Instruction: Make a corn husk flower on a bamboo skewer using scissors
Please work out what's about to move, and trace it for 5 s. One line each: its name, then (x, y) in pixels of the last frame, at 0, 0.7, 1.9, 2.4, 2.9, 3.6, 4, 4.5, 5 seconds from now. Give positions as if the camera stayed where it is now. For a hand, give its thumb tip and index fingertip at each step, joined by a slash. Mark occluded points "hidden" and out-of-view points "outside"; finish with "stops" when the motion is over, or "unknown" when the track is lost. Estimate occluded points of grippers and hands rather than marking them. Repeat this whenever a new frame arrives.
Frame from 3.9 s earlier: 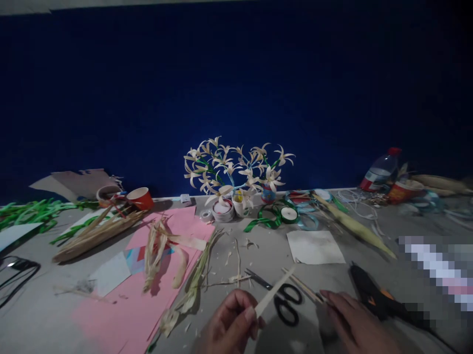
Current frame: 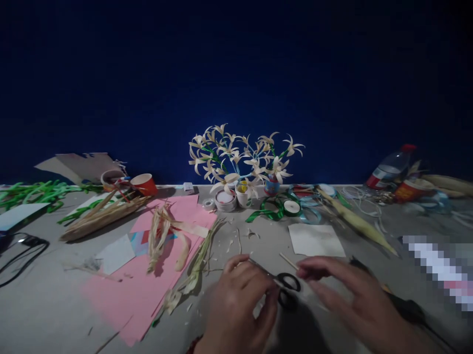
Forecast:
pale corn husk strip: (285, 285) (284, 295) (299, 304) (272, 342) (279, 332) (280, 297) (282, 303) stops
left hand: (267, 287)/(277, 299) (267, 302)/(272, 319) (257, 302)/(270, 307) (249, 323)/(262, 314) (270, 326)/(257, 326) (268, 312)/(264, 315) (271, 319)/(266, 327) (276, 326)/(267, 329) (267, 325)/(267, 326)
right hand: (311, 282)/(301, 268) (297, 291)/(291, 297) (321, 302)/(301, 271) unknown

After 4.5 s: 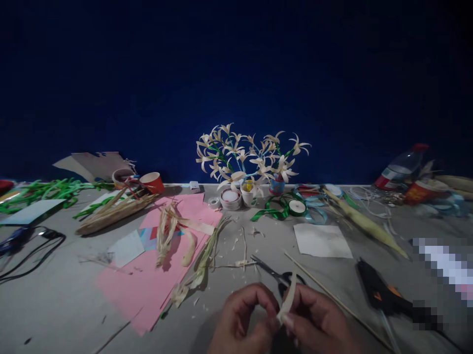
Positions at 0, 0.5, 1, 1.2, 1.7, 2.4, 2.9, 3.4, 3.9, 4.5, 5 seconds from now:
pale corn husk strip: (288, 300) (287, 301) (293, 301) (288, 303) (287, 306) (279, 313) (280, 316) (292, 301) (280, 316) (284, 337) (276, 330)
left hand: (281, 322)/(272, 325) (272, 320)/(272, 321) (260, 318)/(263, 319) (272, 322)/(273, 316) (262, 313)/(268, 310) (273, 319)/(269, 323) (258, 307)/(273, 323) (257, 313)/(271, 331) (259, 307)/(269, 335) (254, 319)/(271, 334) (265, 313)/(268, 320)
right hand: (278, 313)/(287, 324) (280, 314)/(284, 323) (291, 298)/(294, 311) (289, 302)/(292, 313) (284, 303)/(286, 313) (294, 314)/(277, 316) (294, 308)/(280, 322) (312, 298)/(306, 303) (289, 310)/(284, 323) (301, 321)/(287, 319) unknown

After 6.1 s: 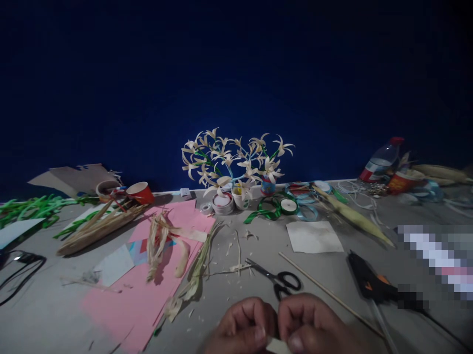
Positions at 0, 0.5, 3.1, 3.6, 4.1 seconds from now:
pale corn husk strip: (278, 346) (277, 341) (251, 276) (251, 276) (255, 279)
left hand: (263, 334)/(260, 340) (256, 324)/(254, 338) (250, 274)/(248, 275) (249, 275)/(246, 279) (253, 280)/(252, 284)

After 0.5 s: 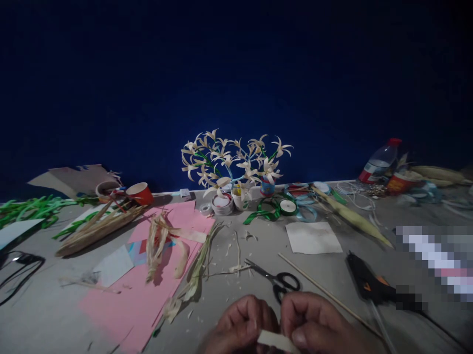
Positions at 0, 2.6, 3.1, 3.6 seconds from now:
pale corn husk strip: (276, 340) (250, 276) (250, 276) (254, 279)
left hand: (255, 323)/(253, 338) (249, 274)/(247, 275) (248, 275)/(245, 279) (252, 279)/(251, 284)

